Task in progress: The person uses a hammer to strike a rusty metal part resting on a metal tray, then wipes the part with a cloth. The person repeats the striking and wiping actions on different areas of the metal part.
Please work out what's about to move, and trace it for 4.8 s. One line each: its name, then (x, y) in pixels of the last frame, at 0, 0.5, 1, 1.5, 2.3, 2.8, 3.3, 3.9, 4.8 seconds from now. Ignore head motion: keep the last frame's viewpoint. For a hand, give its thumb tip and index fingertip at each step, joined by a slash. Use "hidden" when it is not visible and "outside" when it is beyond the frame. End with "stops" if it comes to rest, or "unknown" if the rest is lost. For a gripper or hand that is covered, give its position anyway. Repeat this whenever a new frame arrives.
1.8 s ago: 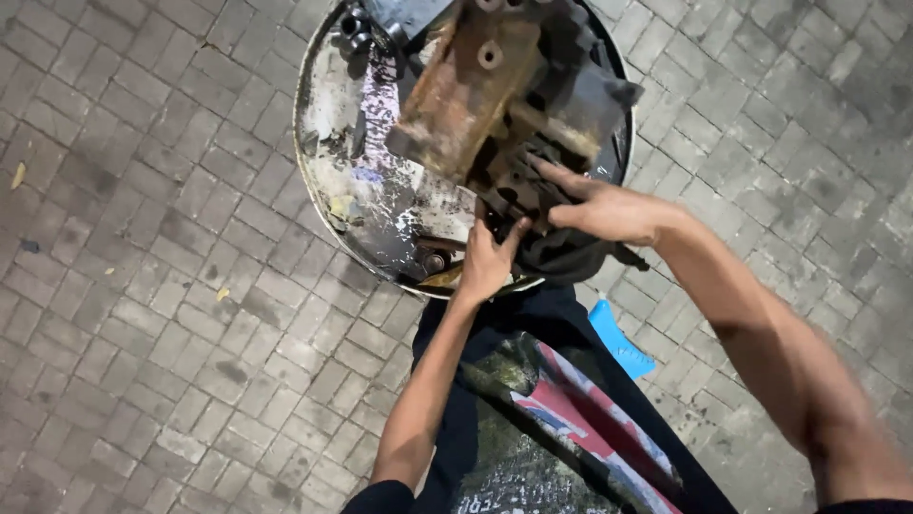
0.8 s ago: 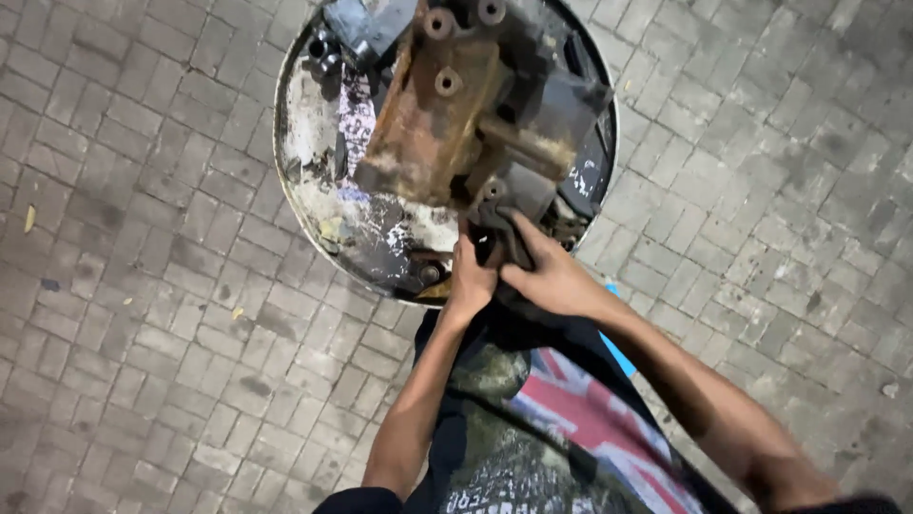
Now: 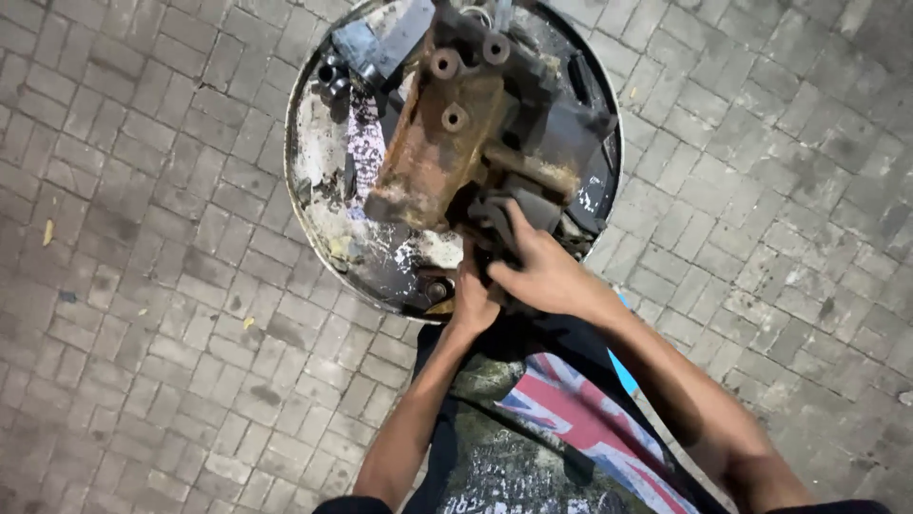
dark cloth rag: (505, 250) (530, 261) (531, 261) (511, 270) (610, 283) (587, 344) (505, 302) (539, 364) (563, 315)
left hand: (506, 264)/(489, 236) (512, 262)/(482, 288) (516, 258)/(484, 258) (505, 267)/(487, 260) (512, 311)/(482, 322) (506, 368)/(494, 299) (464, 307)/(462, 349) (512, 412)/(487, 391) (566, 383)/(567, 338)
right hand: (489, 264)/(506, 192) (534, 307)/(525, 249) (531, 299)/(527, 248) (510, 310)/(508, 255) (731, 272)/(712, 251) (697, 305)/(651, 338) (580, 305)/(589, 255) (605, 392)/(594, 372) (562, 345)/(575, 284)

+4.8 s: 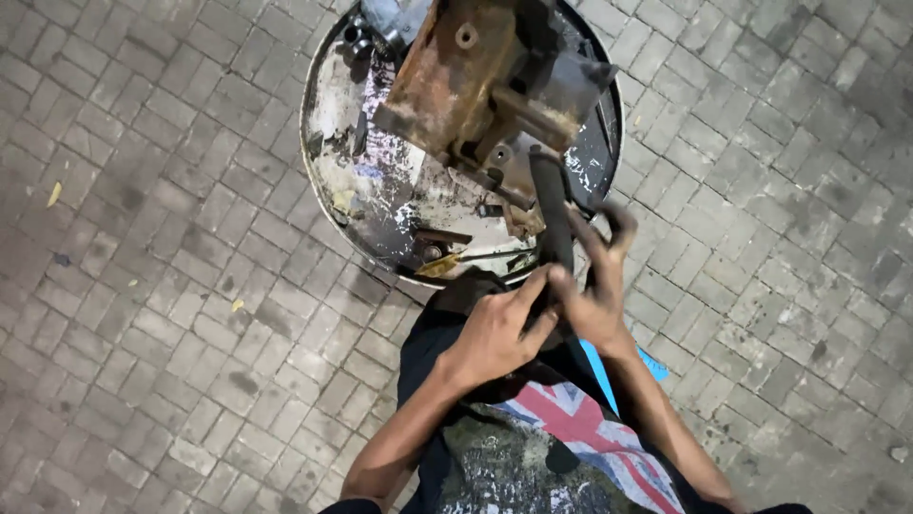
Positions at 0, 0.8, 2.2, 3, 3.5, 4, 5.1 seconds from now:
dark cloth rag: (553, 243) (527, 232) (574, 205) (537, 204) (532, 209) (534, 194) (541, 199)
left hand: (551, 315)/(556, 271) (530, 272)/(527, 240) (554, 268)/(558, 229) (504, 177)/(484, 167) (480, 203)/(458, 196) (449, 211)/(444, 220) (446, 210)/(446, 218)
right hand: (551, 267)/(567, 211) (525, 220)/(516, 172) (586, 172)/(591, 133) (514, 179)/(533, 166) (500, 178)/(517, 163) (505, 177)/(520, 151) (509, 174)/(519, 150)

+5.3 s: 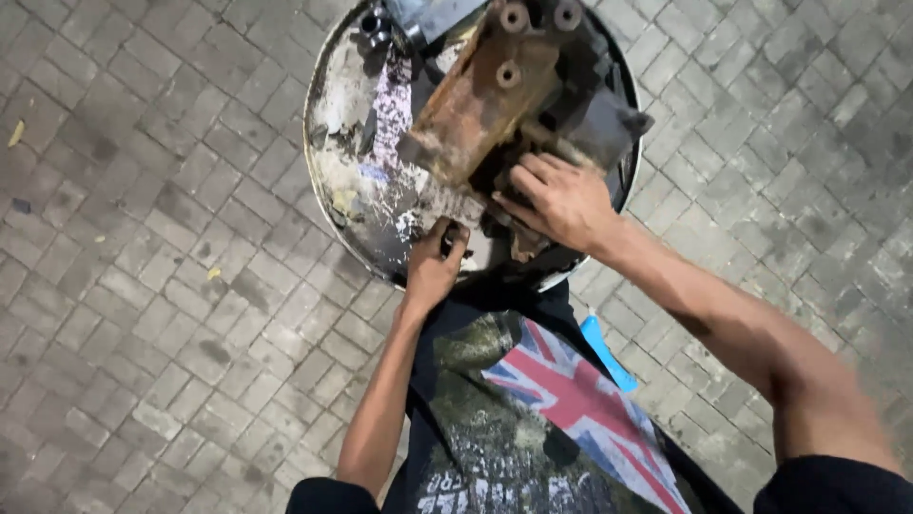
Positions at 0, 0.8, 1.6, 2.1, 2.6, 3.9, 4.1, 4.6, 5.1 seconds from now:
dark cloth rag: (542, 246) (560, 252) (585, 268) (582, 282) (534, 284) (573, 276) (575, 272) (572, 255) (567, 246)
left hand: (462, 232)/(460, 238) (457, 258)/(452, 267) (463, 306)/(461, 296) (556, 292)/(556, 277) (479, 284)/(485, 281) (545, 261)/(545, 256) (538, 255)/(539, 259) (538, 226)/(534, 265) (528, 223)/(535, 255)
right hand: (500, 204)/(521, 188) (551, 203)/(535, 177) (677, 194)/(684, 188) (583, 226)/(583, 223) (550, 243)/(527, 226) (549, 284)/(558, 267) (572, 265)/(572, 249) (543, 196)/(560, 191) (540, 204)/(532, 198)

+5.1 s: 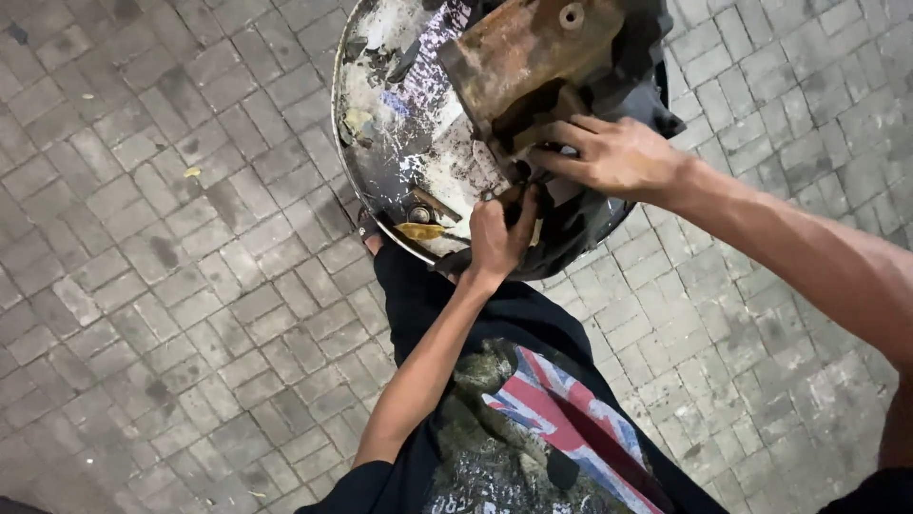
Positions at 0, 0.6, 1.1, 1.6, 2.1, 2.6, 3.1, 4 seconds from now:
dark cloth rag: (564, 221) (571, 216) (567, 217) (568, 214) (572, 218) (569, 238) (604, 299) (538, 270)
left hand: (534, 186)/(528, 225) (533, 182)/(521, 227) (534, 183)/(525, 226) (529, 182)/(519, 227) (531, 184)/(521, 231) (545, 209)/(536, 239) (563, 259)/(548, 299) (528, 274)/(507, 300)
right hand: (553, 167)/(546, 161) (540, 170)/(541, 160) (531, 163)/(537, 156) (550, 163)/(534, 156) (533, 173)/(532, 163) (588, 205)/(596, 190) (673, 311)/(672, 300) (568, 253)/(561, 209)

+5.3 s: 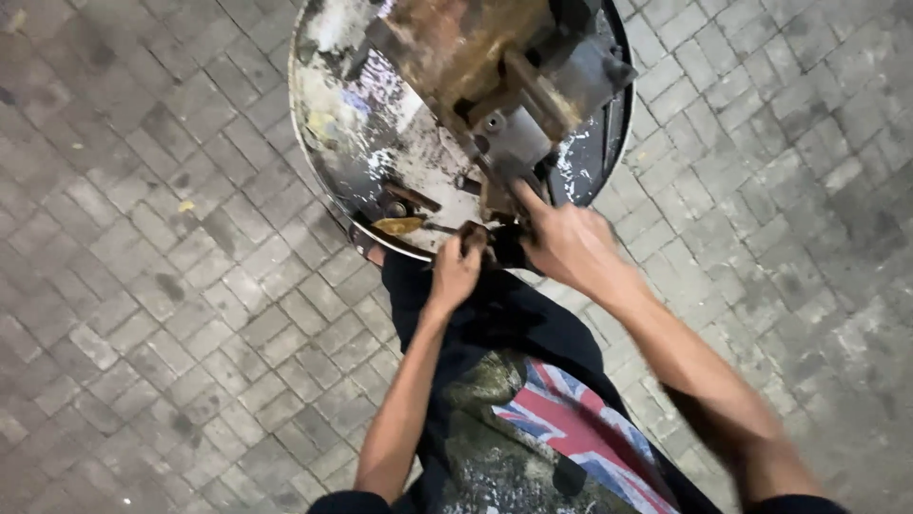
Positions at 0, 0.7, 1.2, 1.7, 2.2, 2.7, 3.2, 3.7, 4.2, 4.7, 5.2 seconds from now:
dark cloth rag: (511, 236) (505, 241) (505, 233) (510, 243) (506, 242) (499, 235) (513, 236) (512, 240) (541, 260) (490, 268) (516, 297)
left hand: (479, 233)/(479, 239) (465, 240)/(475, 258) (466, 231)/(470, 259) (455, 223)/(466, 238) (455, 219)/(466, 245) (459, 224)/(470, 249) (457, 240)/(466, 255) (458, 236)/(467, 261) (503, 256)/(509, 233) (424, 231)/(433, 220) (434, 228)/(465, 215)
right hand: (524, 246)/(516, 192) (509, 218)/(496, 168) (487, 226)/(484, 155) (505, 241)/(507, 182) (501, 229)/(511, 172) (497, 234)/(496, 167) (520, 256)/(517, 186) (489, 240)/(496, 170) (563, 250)/(542, 233) (550, 249)/(525, 292) (638, 381)/(589, 336)

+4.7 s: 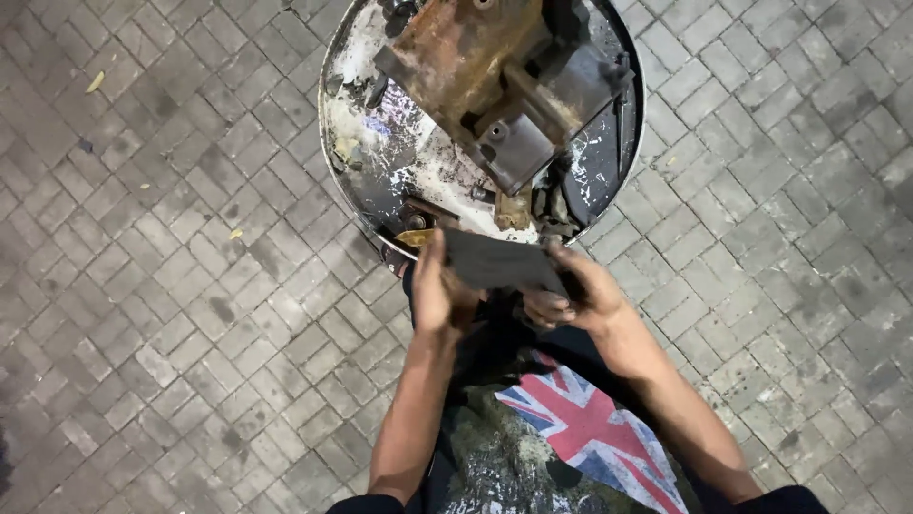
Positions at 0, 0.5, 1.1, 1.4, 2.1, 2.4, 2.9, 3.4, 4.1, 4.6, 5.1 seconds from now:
dark cloth rag: (499, 266) (519, 288) (561, 267) (572, 268) (563, 263) (556, 261) (555, 253) (548, 259) (556, 228) (556, 223) (565, 223)
left hand: (435, 231)/(445, 223) (442, 227)/(472, 215) (579, 276)/(573, 258) (576, 278)/(581, 268) (554, 273)/(567, 265) (549, 270)/(560, 261) (552, 280)/(556, 271) (544, 271)/(551, 259) (567, 301)/(575, 287) (571, 303)/(583, 287) (569, 305)/(574, 293)
right hand: (557, 245)/(534, 287) (639, 364)/(589, 321) (537, 229)/(530, 197) (541, 232)/(545, 211) (507, 237)/(525, 190) (511, 232)/(521, 192) (511, 247)/(537, 202) (506, 235)/(522, 182) (542, 239)/(543, 201) (543, 224)/(542, 194) (563, 238)/(566, 213)

